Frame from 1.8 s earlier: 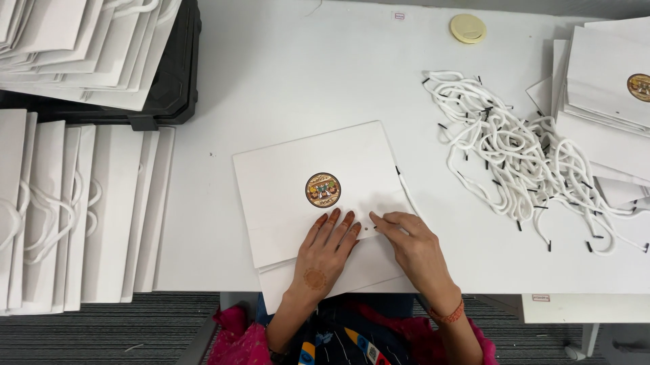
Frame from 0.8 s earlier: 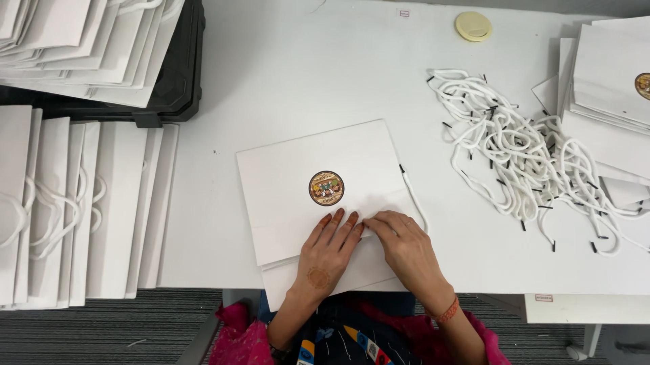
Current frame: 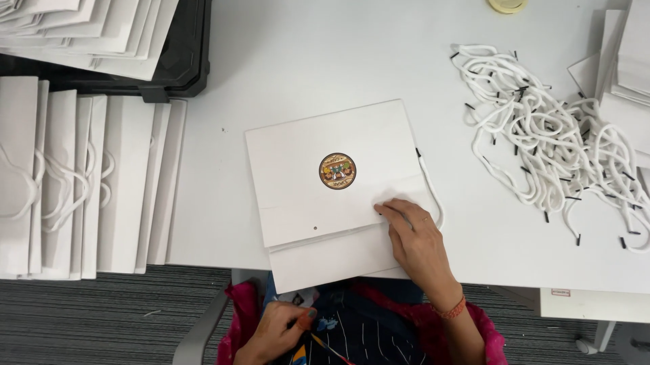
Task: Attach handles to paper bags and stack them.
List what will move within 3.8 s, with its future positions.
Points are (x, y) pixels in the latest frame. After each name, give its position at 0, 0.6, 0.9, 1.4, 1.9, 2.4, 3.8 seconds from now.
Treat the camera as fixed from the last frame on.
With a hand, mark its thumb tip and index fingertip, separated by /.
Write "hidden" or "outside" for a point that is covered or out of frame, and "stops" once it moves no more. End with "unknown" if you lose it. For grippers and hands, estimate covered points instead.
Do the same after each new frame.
white paper bag with round logo: (338, 193) (340, 188) (344, 169) (339, 141) stops
white cord handle with black tips: (440, 211) (442, 208) (444, 193) (441, 163) (443, 162) (444, 159) (439, 148)
right hand: (394, 226)/(380, 207) (382, 224)/(381, 203) (380, 202)/(384, 182) (376, 170)/(379, 149) (381, 171)/(385, 156) (390, 171)/(396, 152) (405, 163)/(409, 150)

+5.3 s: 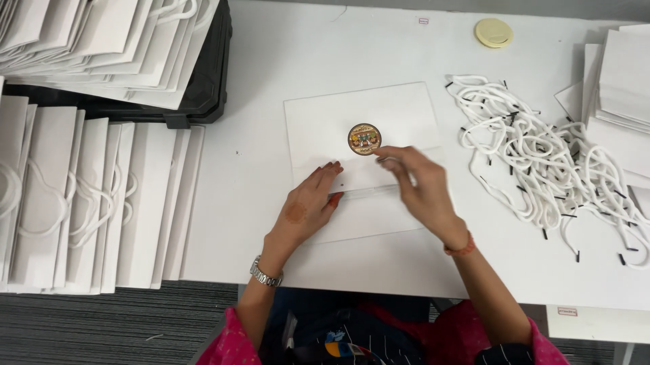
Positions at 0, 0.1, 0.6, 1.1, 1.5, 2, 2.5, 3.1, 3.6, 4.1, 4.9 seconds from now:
white cord handle with black tips: (422, 182) (425, 198) (412, 208) (411, 206) (410, 205) (407, 213) (391, 204) (391, 204) (391, 204) (392, 215) (431, 184)
left hand: (341, 195)/(339, 167) (330, 199)/(333, 172) (324, 198)/(326, 174) (321, 195)/(326, 174) (322, 193)/(327, 174) (325, 200)/(334, 180) (438, 349)/(434, 327) (442, 349)/(439, 337) (431, 315)/(428, 308) (366, 253)/(364, 245) (331, 222)/(312, 192)
right hand: (397, 163)/(384, 149) (367, 176)/(357, 161) (351, 192)/(339, 180) (348, 201)/(335, 186) (350, 200)/(335, 191) (346, 214)/(340, 204) (357, 238)/(348, 225) (333, 332)/(331, 279) (336, 324)/(334, 278) (381, 239)/(386, 218) (441, 174)/(448, 172)

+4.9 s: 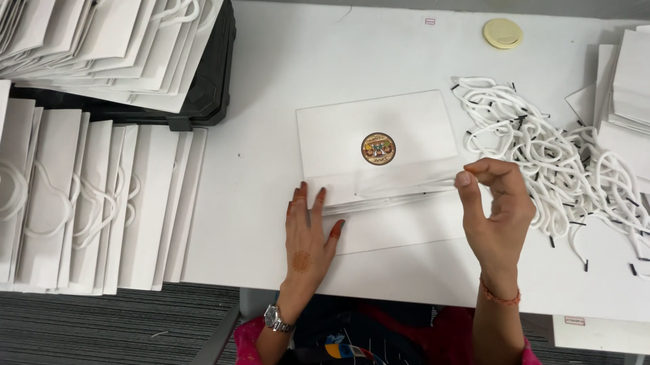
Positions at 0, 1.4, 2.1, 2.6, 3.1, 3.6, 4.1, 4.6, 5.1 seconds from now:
white paper bag with round logo: (381, 170) outside hidden hidden hidden hidden hidden hidden hidden
white cord handle with black tips: (447, 185) outside hidden hidden hidden hidden hidden hidden hidden
white paper bag with round logo: (634, 79) (634, 79) (634, 79) outside outside (385, 170) stops
white cord handle with black tips: hidden hidden hidden hidden hidden (352, 309) (352, 309) (333, 306) (333, 294)
small bunch of white cords: hidden hidden hidden hidden hidden (418, 302) (418, 302) (406, 314) (435, 270)
left hand: (340, 222)/(322, 191) outside unknown
right hand: (458, 174)/(464, 172) (406, 210)/(414, 192) (434, 205)/(442, 185) (607, 109)/(649, 95) outside (352, 243)/(342, 217) (437, 307)/(435, 304) (412, 324)/(415, 320) (422, 270)/(437, 264)

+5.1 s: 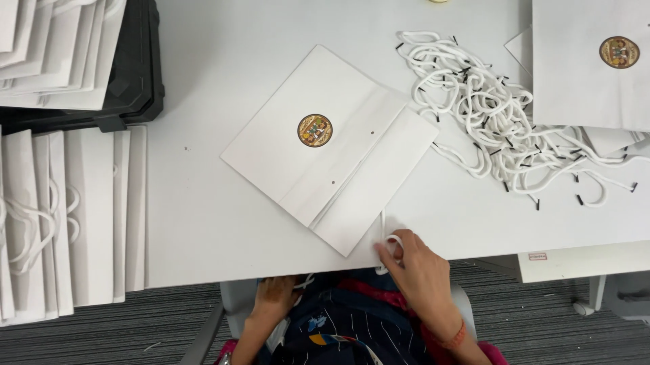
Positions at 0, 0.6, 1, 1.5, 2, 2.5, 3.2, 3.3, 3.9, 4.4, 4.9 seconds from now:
white paper bag with round logo: (331, 150) (331, 150) (331, 150) (310, 114) (313, 114) (314, 113) (314, 113) (312, 115) (296, 126) stops
white cord handle with black tips: (303, 285) (302, 289) (324, 282) (295, 210) (304, 171) (307, 170) (390, 94) (398, 99) (382, 118) (407, 189) (579, 136)
small bunch of white cords: (391, 246) (575, 109) (559, 103) stops
left hand: (300, 293)/(293, 280) (280, 297)/(276, 285) (325, 288)/(320, 281) (302, 160)/(299, 156) (328, 125)/(330, 119) (331, 130)/(330, 122) (333, 135)/(334, 115) (328, 146)/(330, 122) (334, 139)/(320, 119) (328, 134)/(320, 119) (318, 150)/(324, 127)
right hand: (382, 248)/(396, 240) (583, 142)/(602, 133) (382, 230)/(385, 196) (314, 167)/(315, 125) (360, 118)/(353, 109) (345, 132)/(340, 119) (447, 87)/(463, 64) (452, 88)/(463, 74) (407, 106)/(414, 105) (433, 162)/(422, 158) (630, 107)/(606, 96)

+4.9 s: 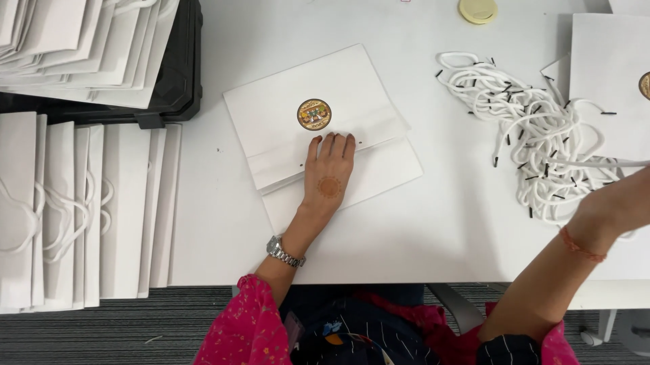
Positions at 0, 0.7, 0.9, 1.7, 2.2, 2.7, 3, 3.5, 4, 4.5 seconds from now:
white paper bag with round logo: (321, 138) (339, 147) stops
white cord handle with black tips: (609, 164) (447, 178) (446, 177) (452, 182) (452, 183) (450, 181) (451, 182) (449, 180) stops
left hand: (339, 158)/(347, 136) (360, 171)/(368, 155) (359, 170)/(368, 154) (362, 171)/(368, 157) (364, 171)/(369, 158) (365, 170)/(370, 157) (366, 169)/(369, 156) (366, 164)/(369, 152) (359, 166)/(380, 149) (364, 165)/(378, 153)
right hand: outside/(636, 125) (393, 157)/(386, 151) (392, 156)/(388, 149) (393, 146)/(408, 151) (390, 157)/(384, 149) (384, 163)/(382, 154) (384, 171)/(380, 157) (383, 167)/(394, 154) (381, 167)/(387, 161) (382, 168)/(389, 163)

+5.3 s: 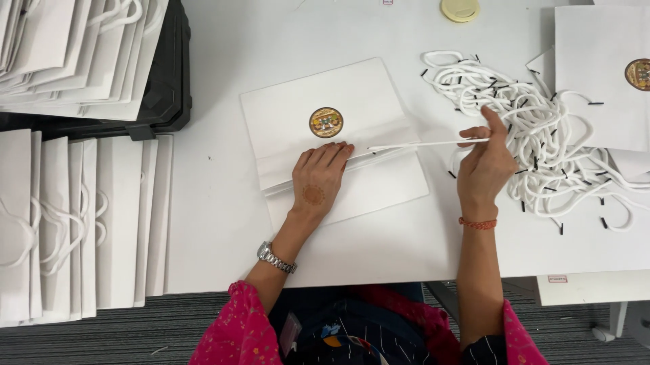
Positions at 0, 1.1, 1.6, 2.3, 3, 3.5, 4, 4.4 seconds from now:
white paper bag with round logo: (330, 144) (328, 141) (369, 149) (368, 147) (369, 144) (368, 144) (372, 147) (372, 149)
white cord handle with black tips: (427, 144) (446, 154) (433, 173) (427, 180) (425, 174) (425, 166) stops
left hand: (348, 155)/(348, 149) (306, 173)/(325, 145) (354, 183)/(357, 150) (341, 183)/(341, 170) (340, 173)/(349, 154) stops
right hand: (487, 133)/(484, 109) (525, 127)/(530, 108) (370, 170)/(360, 162) (362, 175)/(352, 166) (361, 173)/(353, 152) (361, 172)/(362, 168) (352, 176)/(358, 171) (358, 176)/(363, 172)

